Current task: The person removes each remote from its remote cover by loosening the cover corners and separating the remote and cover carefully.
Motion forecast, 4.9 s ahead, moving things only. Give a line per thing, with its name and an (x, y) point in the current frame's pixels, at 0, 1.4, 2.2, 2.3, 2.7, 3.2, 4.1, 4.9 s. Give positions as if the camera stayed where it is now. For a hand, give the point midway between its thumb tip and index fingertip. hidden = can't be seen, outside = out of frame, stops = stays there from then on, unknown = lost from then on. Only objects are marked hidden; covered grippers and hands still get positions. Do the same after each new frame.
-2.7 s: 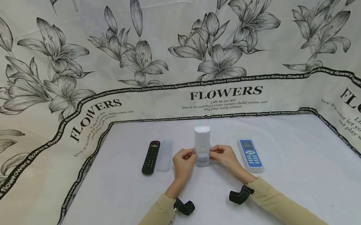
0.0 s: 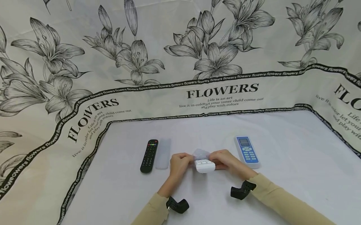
white remote control: (204, 164) (203, 180) (201, 166) (201, 166) (198, 165) (199, 165) (203, 164) (198, 164)
large translucent remote cover: (201, 154) (202, 157) (203, 146) (203, 146) (201, 147) (202, 147) (206, 147) (202, 147)
left hand: (199, 159) (200, 155) (202, 151) (204, 153) (203, 153) (204, 153) (207, 155) (203, 154)
right hand: (213, 159) (213, 160) (216, 149) (216, 148) (216, 145) (213, 138) (213, 134) (202, 135)

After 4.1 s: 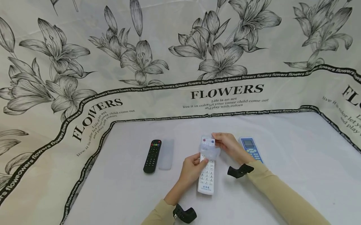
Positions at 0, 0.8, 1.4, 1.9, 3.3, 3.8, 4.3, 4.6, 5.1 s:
white remote control: (207, 166) (201, 165) (203, 164) (204, 164) (201, 161) (201, 160) (196, 157) (199, 155) (204, 154)
large translucent remote cover: (209, 148) (205, 148) (207, 148) (208, 147) (206, 144) (206, 143) (198, 140) (200, 138) (204, 138)
left hand: (211, 156) (207, 155) (209, 155) (209, 155) (206, 150) (206, 150) (199, 147) (202, 147) (210, 154)
right hand: (217, 135) (206, 135) (208, 133) (209, 131) (206, 131) (206, 127) (209, 131) (209, 130) (213, 128)

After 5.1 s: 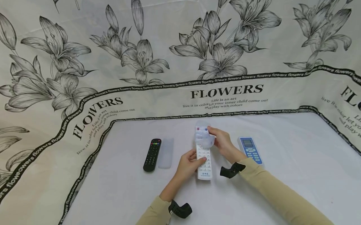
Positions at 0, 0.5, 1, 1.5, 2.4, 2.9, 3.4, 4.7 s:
left hand: (209, 153) (210, 154) (212, 157) (212, 158) (212, 161) (205, 153) (207, 153) (208, 157)
right hand: (213, 127) (213, 127) (214, 127) (212, 126) (210, 127) (205, 129) (209, 126) (208, 126)

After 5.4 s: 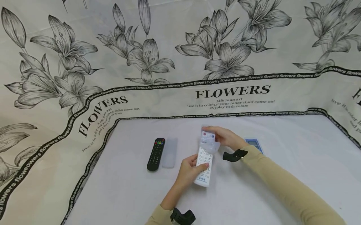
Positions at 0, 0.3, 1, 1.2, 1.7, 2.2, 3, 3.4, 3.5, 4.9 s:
white remote control: (205, 159) (205, 158) (207, 159) (207, 158) (207, 157) (206, 158) (201, 149) (204, 150) (205, 149) (209, 154)
large translucent remote cover: (209, 141) (210, 140) (211, 141) (210, 140) (210, 139) (209, 138) (202, 131) (205, 131) (206, 131) (210, 134)
left hand: (212, 159) (212, 158) (212, 159) (213, 159) (214, 158) (213, 159) (208, 150) (211, 151) (212, 151) (217, 157)
right hand: (208, 130) (209, 129) (210, 129) (210, 126) (210, 123) (209, 122) (211, 127) (216, 127) (216, 127) (218, 124)

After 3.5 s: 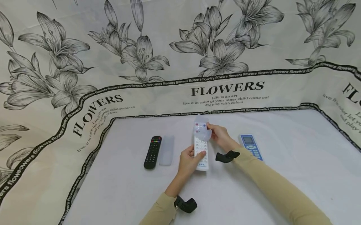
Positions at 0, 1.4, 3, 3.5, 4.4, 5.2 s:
white remote control: (201, 146) (205, 151) (208, 156) (201, 151) (201, 143) (197, 147)
large translucent remote cover: (202, 128) (206, 131) hidden (214, 116) (214, 122) (211, 130)
left hand: (208, 148) (213, 153) (216, 158) (208, 151) (208, 143) (199, 144)

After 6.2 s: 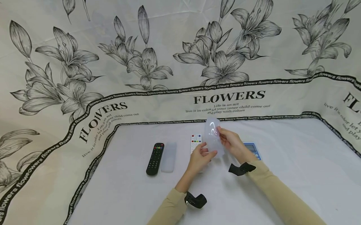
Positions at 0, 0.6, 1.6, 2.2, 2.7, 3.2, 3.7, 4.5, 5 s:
large translucent remote cover: (213, 136) (214, 138) (221, 139) (221, 139) (219, 139) (222, 137) (222, 146) (217, 151) (214, 153)
left hand: (216, 147) (216, 149) (222, 150) (221, 148) (220, 147) (221, 147) (223, 155) (220, 160) (218, 161)
right hand: (222, 128) (225, 127) (232, 127) (233, 126) (232, 128) (236, 123) (230, 127) (225, 136) (223, 139)

